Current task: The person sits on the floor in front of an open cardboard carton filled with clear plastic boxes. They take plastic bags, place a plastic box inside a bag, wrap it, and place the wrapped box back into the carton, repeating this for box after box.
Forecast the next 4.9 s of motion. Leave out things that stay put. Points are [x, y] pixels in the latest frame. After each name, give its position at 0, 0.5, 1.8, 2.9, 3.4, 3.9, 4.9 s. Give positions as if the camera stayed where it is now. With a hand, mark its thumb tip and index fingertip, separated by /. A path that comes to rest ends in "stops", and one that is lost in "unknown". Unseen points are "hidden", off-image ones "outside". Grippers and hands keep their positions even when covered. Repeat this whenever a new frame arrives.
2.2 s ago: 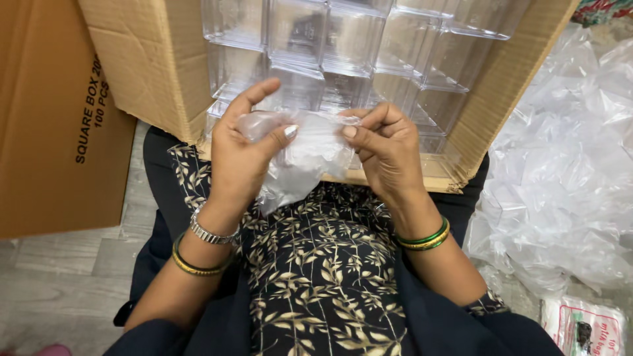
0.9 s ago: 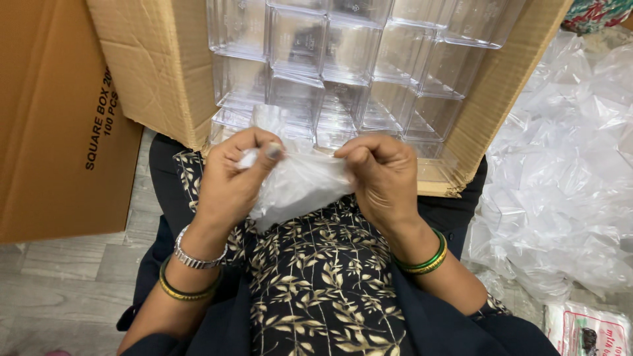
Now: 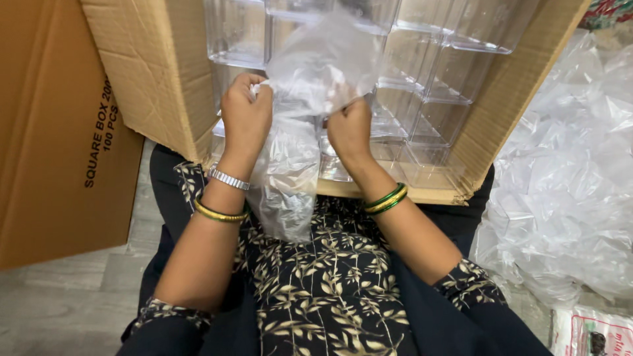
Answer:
thin clear plastic bag: [324, 64] [365, 76] [590, 166] hidden hidden hidden hidden
clear square plastic box: [302, 94] [342, 121] [587, 168] hidden hidden hidden hidden
bunch of clear plastic bags: [285, 183] [302, 195] [304, 195] [260, 189] [265, 188] [263, 190] [283, 200]
left hand: [266, 84]/[264, 82] [291, 110]/[295, 110] [314, 118]/[306, 122] [239, 119]/[239, 110] [243, 119]/[240, 111] [244, 116]/[241, 111] [303, 135]/[285, 115]
right hand: [335, 110]/[330, 95] [370, 116]/[352, 103] [601, 181]/[619, 179] unknown

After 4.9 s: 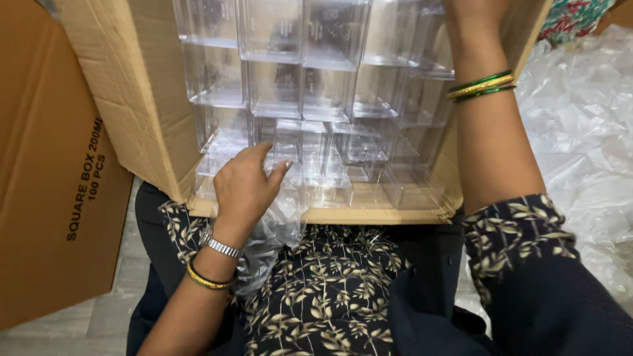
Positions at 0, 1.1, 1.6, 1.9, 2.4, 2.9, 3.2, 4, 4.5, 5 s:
bunch of clear plastic bags: [272, 227] [237, 238] [226, 222] [232, 217] [248, 236] [254, 235] [237, 246] [259, 265] [269, 267] [273, 264]
clear square plastic box with lid: hidden hidden hidden hidden hidden hidden [286, 158] [293, 181] [293, 184] [297, 185]
clear square plastic box: hidden hidden hidden hidden [361, 84] [369, 98] stops
left hand: [287, 163]/[269, 145] [227, 171]/[224, 167] [226, 171]/[222, 165] [235, 167]/[233, 162] [256, 168]/[254, 161] [259, 162]/[258, 153] [250, 181]/[277, 127] [281, 189]/[282, 133] [283, 185]/[287, 140] [286, 191]/[292, 139]

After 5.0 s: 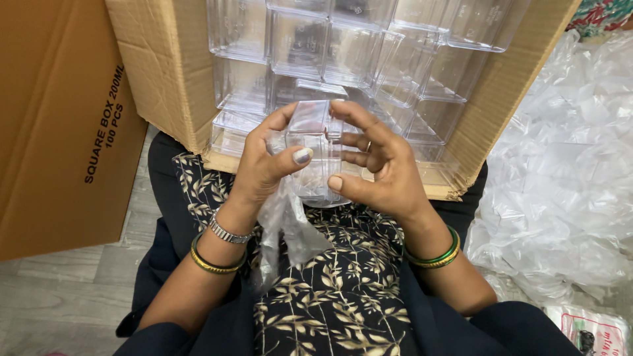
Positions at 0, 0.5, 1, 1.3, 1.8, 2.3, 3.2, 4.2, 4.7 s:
bunch of clear plastic bags: [285, 225] [263, 212] [265, 215] [258, 211] [267, 221] [279, 215] [267, 227] [287, 188] [286, 180]
clear square plastic box with lid: [315, 150] [313, 147] [314, 151] [288, 140] [284, 141] [295, 138] [309, 151] [322, 59] [318, 46]
left hand: [304, 154]/[312, 106] [305, 150]/[309, 106] [310, 162]/[310, 109] [269, 143]/[287, 93] [273, 142]/[283, 90] [282, 135]/[294, 92] [296, 180]/[315, 89] [274, 102]/[279, 90] [283, 96]/[290, 66]
right hand: [332, 182]/[339, 106] [331, 181]/[337, 109] [324, 191]/[330, 115] [299, 180]/[298, 91] [301, 176]/[296, 102] [313, 176]/[309, 86] [318, 210]/[337, 108] [303, 117]/[332, 17] [334, 84]/[345, 54]

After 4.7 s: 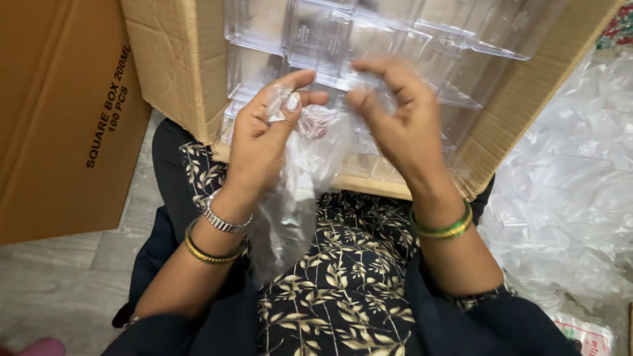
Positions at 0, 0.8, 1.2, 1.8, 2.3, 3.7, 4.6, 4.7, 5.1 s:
bunch of clear plastic bags: [297, 188] [327, 207] [336, 182] [341, 172] [317, 130] [344, 168] [299, 166] [302, 169] [309, 172]
clear square plastic box: [426, 77] [426, 77] [426, 77] [426, 77] [408, 90] [551, 193] hidden hidden hidden
thin clear plastic bag: hidden [346, 204] [372, 174] [386, 173] [393, 110] [556, 183] hidden hidden hidden
thin clear plastic bag: hidden hidden hidden hidden hidden hidden [332, 145] [335, 144] [347, 156]
left hand: [300, 105]/[308, 75] [332, 94]/[342, 94] [356, 134]/[344, 129] [376, 124]/[363, 123] [379, 65]/[381, 49] [351, 114]/[375, 105] [315, 110]/[330, 101] [313, 112]/[317, 103] [310, 124]/[328, 144]
right hand: [349, 95]/[362, 67] [376, 167]/[384, 154] [433, 134]/[434, 128] [458, 120]/[468, 114] [437, 78]/[441, 58] [559, 192]/[584, 216] [377, 133]/[391, 129] [378, 135]/[385, 126] [403, 135]/[385, 145]

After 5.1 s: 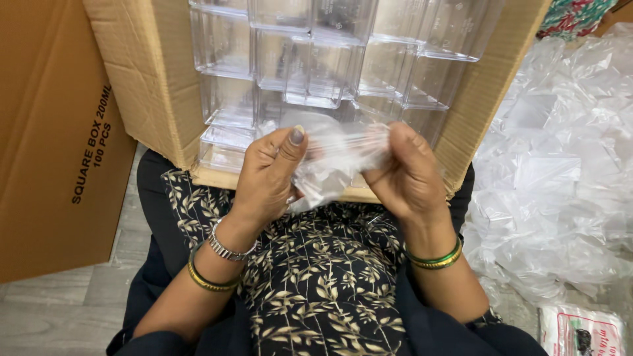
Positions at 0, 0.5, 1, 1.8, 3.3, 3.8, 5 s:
bunch of clear plastic bags: [302, 178] [274, 229] [225, 105] [220, 148] [274, 195] hidden hidden
clear square plastic box with lid: [315, 72] [315, 72] [313, 81] [328, 110] [402, 263] [552, 178] hidden
thin clear plastic bag: [336, 158] [340, 171] [291, 61] [324, 81] [400, 263] [556, 179] hidden
left hand: [296, 131]/[316, 149] [263, 135]/[260, 140] [287, 65]/[283, 58] [293, 94]/[304, 94] [370, 176]/[359, 174] [289, 131]/[259, 111] [300, 121]/[323, 107]
right hand: [389, 132]/[373, 144] [388, 144]/[384, 144] [358, 70]/[349, 53] [376, 107]/[356, 83] [385, 245]/[367, 224] [564, 184]/[587, 192] [361, 127]/[359, 105]

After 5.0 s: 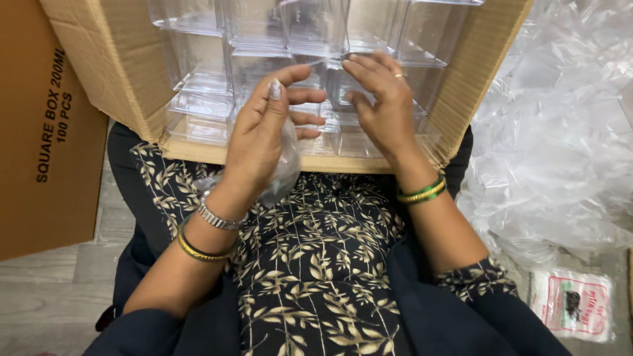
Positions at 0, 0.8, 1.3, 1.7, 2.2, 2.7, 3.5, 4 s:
thin clear plastic bag: [279, 163] [329, 140] [321, 148] [327, 150] [355, 163] [385, 157] [384, 170] [431, 184]
clear square plastic box: [316, 28] [316, 28] [316, 28] [316, 28] [316, 28] [316, 28] [390, 141] [446, 179]
left hand: [278, 84]/[305, 67] [306, 120]/[299, 89] [306, 129]/[302, 103] [309, 128]/[302, 122] [316, 132]/[312, 144] [327, 107]/[324, 103] [344, 113]/[346, 126] [345, 125]/[341, 117]
right hand: [351, 89]/[348, 64] [359, 114]/[372, 93] [365, 118]/[371, 99] [368, 123]/[369, 110] [418, 140]/[401, 156] [402, 82]/[410, 70] [414, 112]/[386, 91] [463, 155]/[446, 142]

